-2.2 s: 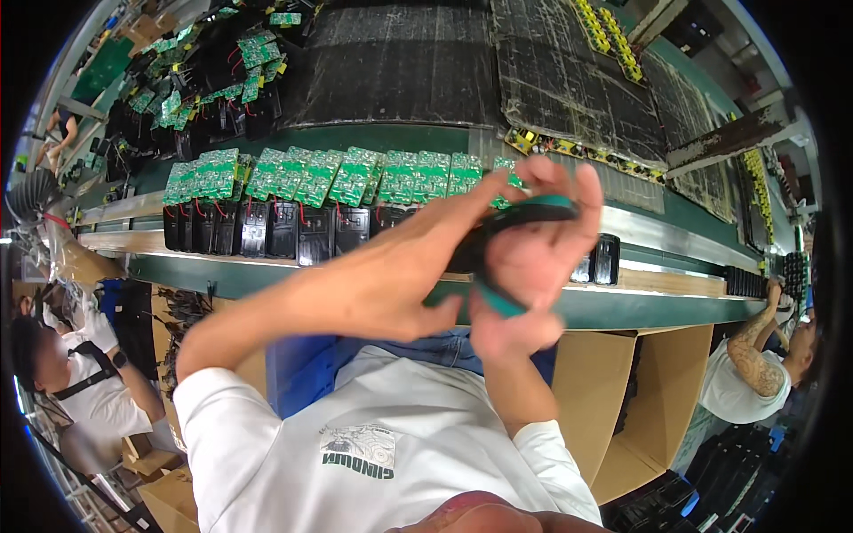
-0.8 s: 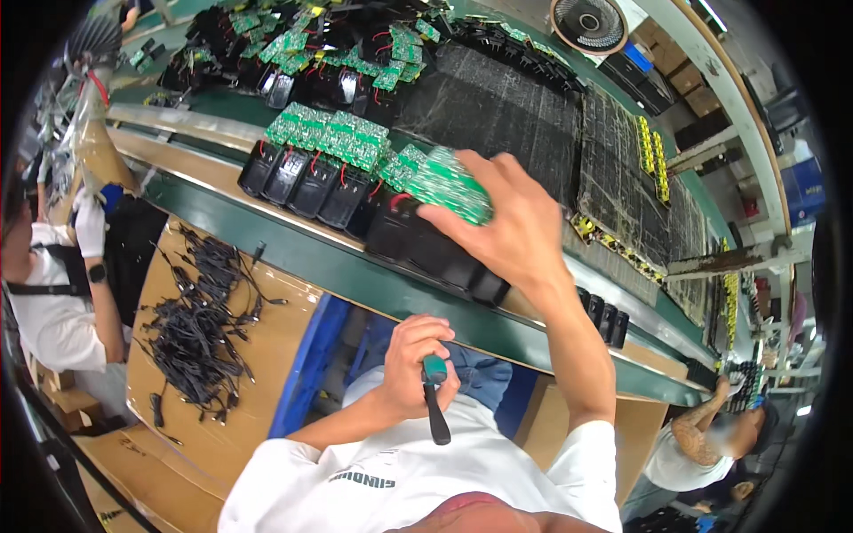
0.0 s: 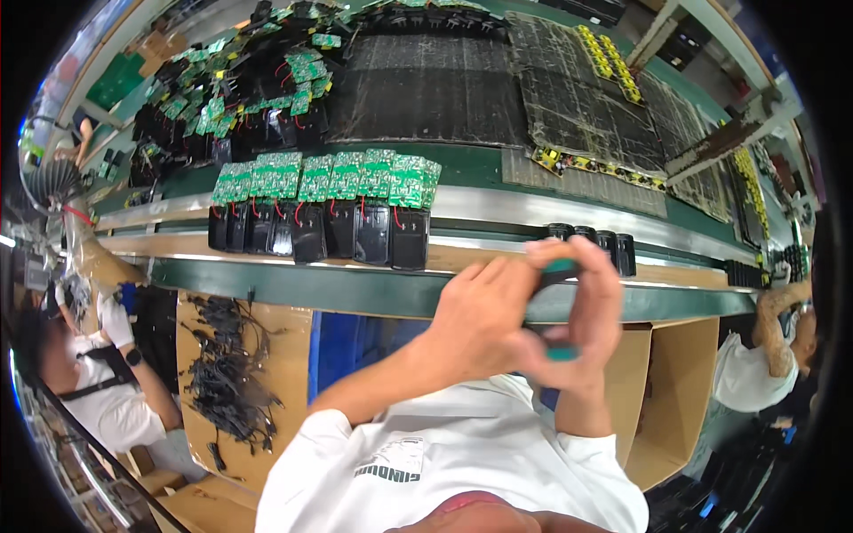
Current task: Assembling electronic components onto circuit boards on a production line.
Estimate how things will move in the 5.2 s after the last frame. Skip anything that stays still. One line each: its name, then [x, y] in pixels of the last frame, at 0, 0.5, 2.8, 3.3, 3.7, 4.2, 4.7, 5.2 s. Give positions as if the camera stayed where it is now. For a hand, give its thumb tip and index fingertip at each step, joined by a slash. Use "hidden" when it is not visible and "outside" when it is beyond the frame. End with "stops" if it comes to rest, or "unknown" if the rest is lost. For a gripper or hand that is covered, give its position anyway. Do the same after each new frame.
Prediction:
green-handled pliers: [549, 300] [674, 289] hidden hidden hidden hidden hidden [673, 274]
row of black casings with green circuit boards: [324, 207] [305, 197] hidden hidden hidden hidden hidden hidden
group of empty black casings: [597, 245] [597, 245] [597, 245] [597, 245] [608, 253] [610, 259] [597, 253] [551, 245]
group of empty black casings: hidden hidden hidden [750, 286] [750, 286] [729, 280] [709, 275] [630, 261]
left hand: [534, 305]/[517, 267] [442, 220]/[444, 193] [143, 220]/[141, 207] [299, 189]/[309, 169] [545, 272]/[559, 226] [602, 288]/[599, 219] [582, 274]/[581, 223] [516, 258]/[519, 208]
right hand: [515, 348]/[565, 236] [680, 267]/[701, 244] [607, 58]/[562, 78] outside [728, 242]/[740, 239] [689, 205]/[685, 184] [716, 263]/[721, 248] [671, 279]/[678, 251]

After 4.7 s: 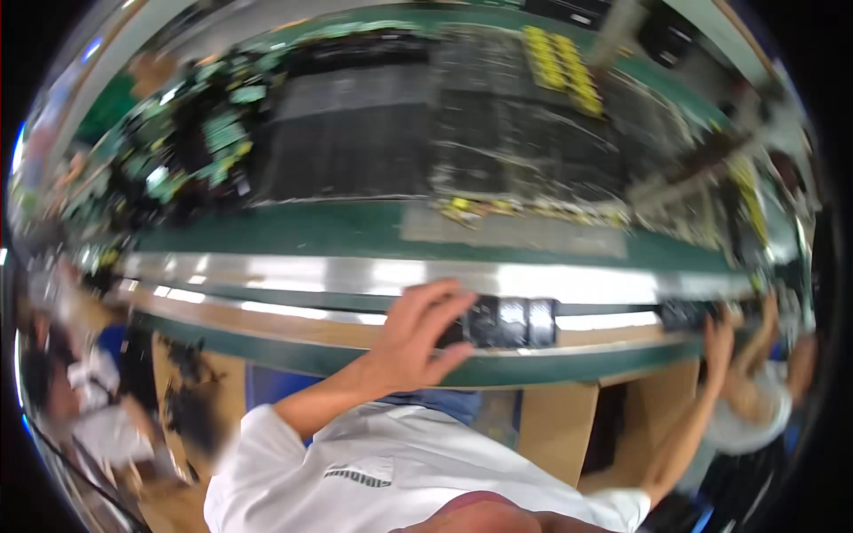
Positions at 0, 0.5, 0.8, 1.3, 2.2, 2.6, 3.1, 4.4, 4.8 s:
green-handled pliers: hidden [621, 332] [628, 319] [611, 219] [547, 333] [429, 342] [377, 345] [347, 360] [353, 324]
group of empty black casings: [500, 322] [440, 316] [408, 315] stops
group of empty black casings: [686, 316] [563, 316] [549, 315] [565, 319] stops
green circuit board with yellow components: hidden hidden hidden [541, 96] [486, 303] [291, 406] [237, 388] hidden hidden
left hand: [473, 350]/[472, 294] [397, 331]/[391, 284] [353, 300]/[349, 250] [542, 117]/[545, 98] [488, 296]/[543, 218] [364, 353]/[376, 308] [334, 359]/[331, 353] [336, 299]/[342, 293] [334, 303]/[341, 297]
right hand: [695, 302]/[704, 282] [618, 338]/[630, 305] [614, 318]/[628, 287] [603, 216]/[613, 201] [505, 314]/[530, 270] [368, 333]/[372, 330] [365, 379]/[368, 343] [363, 363]/[356, 355] [381, 301]/[370, 303]

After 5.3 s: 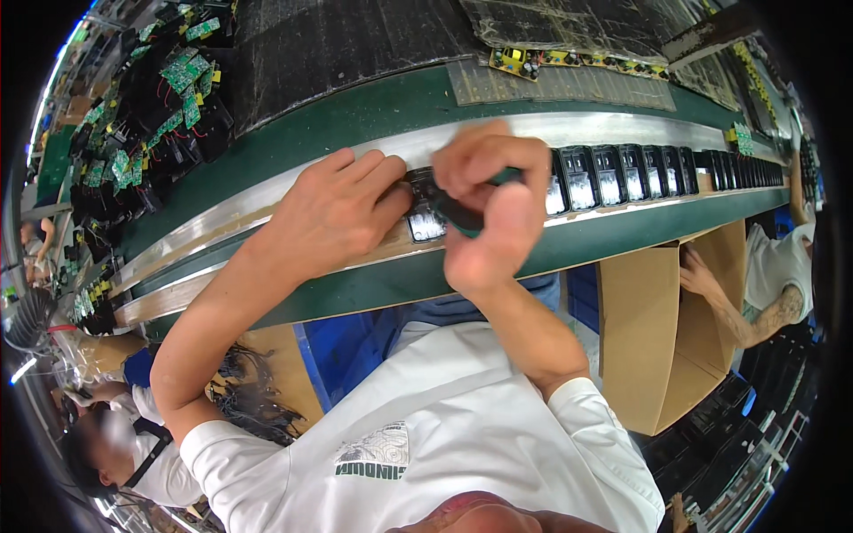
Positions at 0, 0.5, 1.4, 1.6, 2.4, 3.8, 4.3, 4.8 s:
green-handled pliers: [462, 208] [491, 267] [484, 230] [471, 195] [501, 221] [673, 188] [663, 199] [594, 193]
green circuit board with yellow components: hidden [389, 202] [410, 199] [415, 197] [419, 116] stops
green circuit board with yellow components: hidden hidden hidden hidden hidden [597, 128] [561, 159] [514, 169]
left hand: [390, 206]/[394, 196] [404, 198]/[408, 193] [401, 196]/[405, 189] [405, 196]/[403, 196] [464, 85]/[462, 61] [586, 158]/[642, 56] [564, 197]/[605, 71] [519, 161]/[598, 77]
right hand: [489, 198]/[466, 189] [543, 299]/[499, 252] [536, 220]/[492, 209] [499, 165]/[473, 165] [501, 222]/[467, 223] [617, 169]/[636, 133] [596, 191]/[606, 160] [535, 183]/[552, 164]

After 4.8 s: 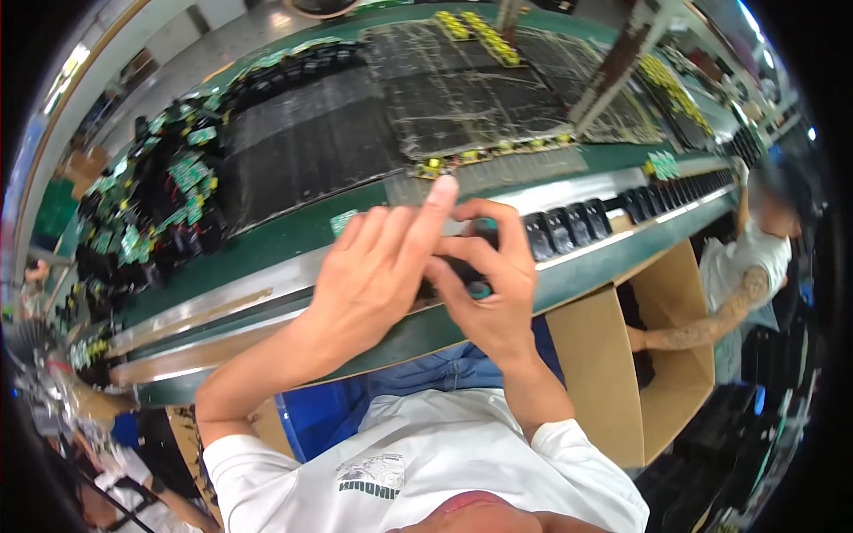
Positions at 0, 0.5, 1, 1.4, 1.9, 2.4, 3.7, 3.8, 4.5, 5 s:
green-handled pliers: [473, 260] [492, 263] [439, 271] [438, 305] [437, 316] [413, 275] [444, 310] [444, 310] [425, 272] [426, 284]
green circuit board with yellow components: [413, 253] [377, 266] [353, 283] [363, 271] hidden hidden [372, 260] [373, 260] hidden hidden
left hand: [420, 249]/[446, 180] [410, 279]/[416, 258] [365, 283]/[373, 271] [366, 284]/[382, 266] [370, 286]/[382, 268] [373, 287]/[378, 277] [385, 272]/[379, 275] [385, 270]/[379, 275] [384, 273]/[381, 271] [392, 270]/[385, 267]
right hand: [430, 262]/[435, 246] [439, 257]/[444, 249] [480, 237]/[443, 233] [469, 297]/[443, 292] [456, 306]/[437, 312] [424, 258]/[421, 266] [478, 314]/[457, 302] [479, 313]/[458, 302] [451, 251]/[437, 250] [459, 265]/[438, 267]

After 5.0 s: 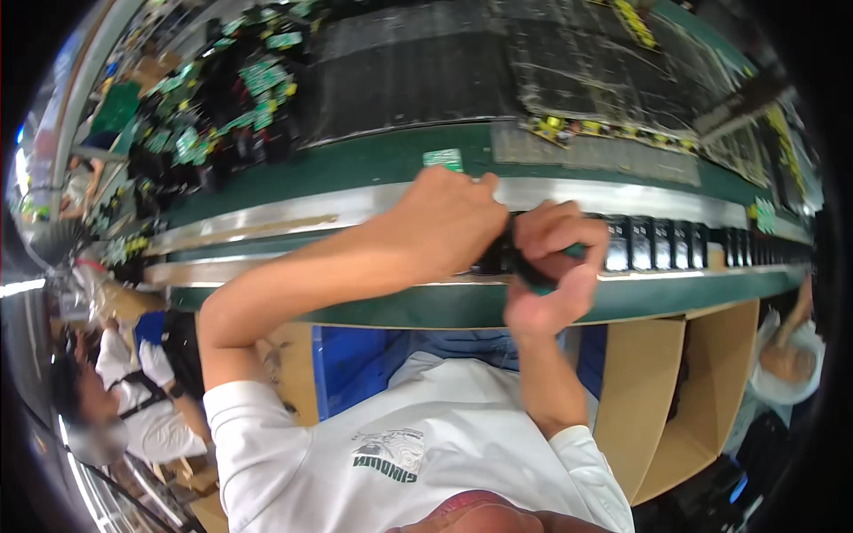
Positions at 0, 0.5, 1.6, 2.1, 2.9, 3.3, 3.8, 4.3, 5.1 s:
green-handled pliers: [530, 264] [568, 283] [723, 251] [674, 261] [617, 261] [589, 289] [581, 294] [579, 225] [589, 301]
green circuit board with yellow components: hidden hidden [625, 89] [616, 213] [496, 244] [480, 226] hidden hidden hidden
left hand: [483, 226]/[476, 221] [538, 140]/[534, 120] [626, 104]/[654, 50] [593, 231]/[669, 151] [517, 247]/[532, 232] [487, 237]/[504, 223] [491, 237]/[504, 223] [488, 236]/[496, 224] [509, 234]/[512, 224]
right hand: [578, 257]/[547, 246] [581, 286]/[552, 276] [686, 235]/[720, 199] [625, 234]/[638, 213] [658, 233]/[627, 214] [626, 276]/[588, 266] [613, 289]/[580, 283] [569, 218]/[557, 207] [602, 300]/[587, 286]

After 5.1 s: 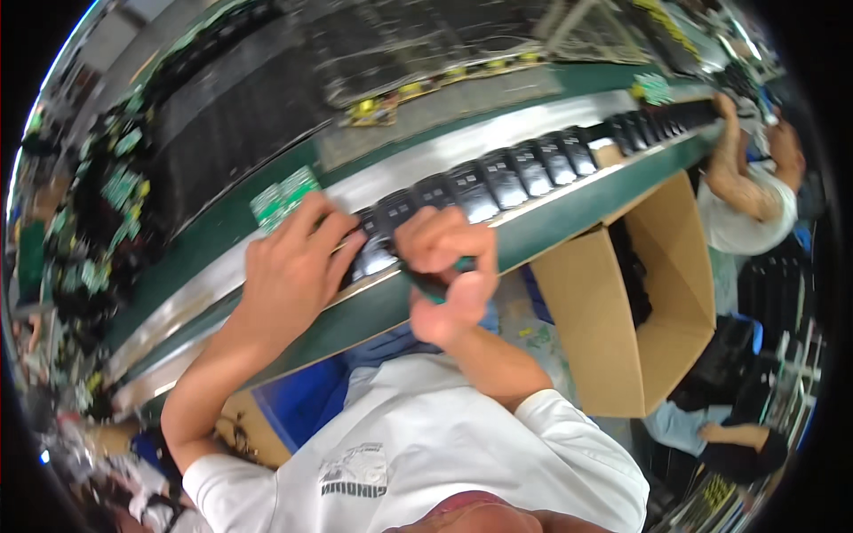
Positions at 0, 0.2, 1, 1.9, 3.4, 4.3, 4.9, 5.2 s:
green-handled pliers: [433, 280] [423, 278] [425, 281] [410, 265] [579, 187] [466, 210] [465, 260] [462, 265]
green circuit board with yellow components: hidden [324, 225] hidden [361, 194] hidden [341, 172] stops
green circuit board with yellow components: hidden hidden hidden hidden [502, 147] [362, 244] [360, 232] [363, 237]
left hand: [349, 243]/[346, 233] [350, 237]/[347, 236] [350, 229]/[344, 233] [354, 209]/[351, 183] [486, 170]/[554, 91] [380, 239]/[395, 220] [368, 236]/[380, 213] [371, 234]/[378, 212]
right hand: [444, 273]/[428, 263] [462, 271]/[438, 262] [463, 272]/[438, 260] [425, 246]/[406, 246] [516, 178]/[530, 144] [527, 162]/[464, 146] [498, 252]/[459, 244] [495, 259]/[461, 252]

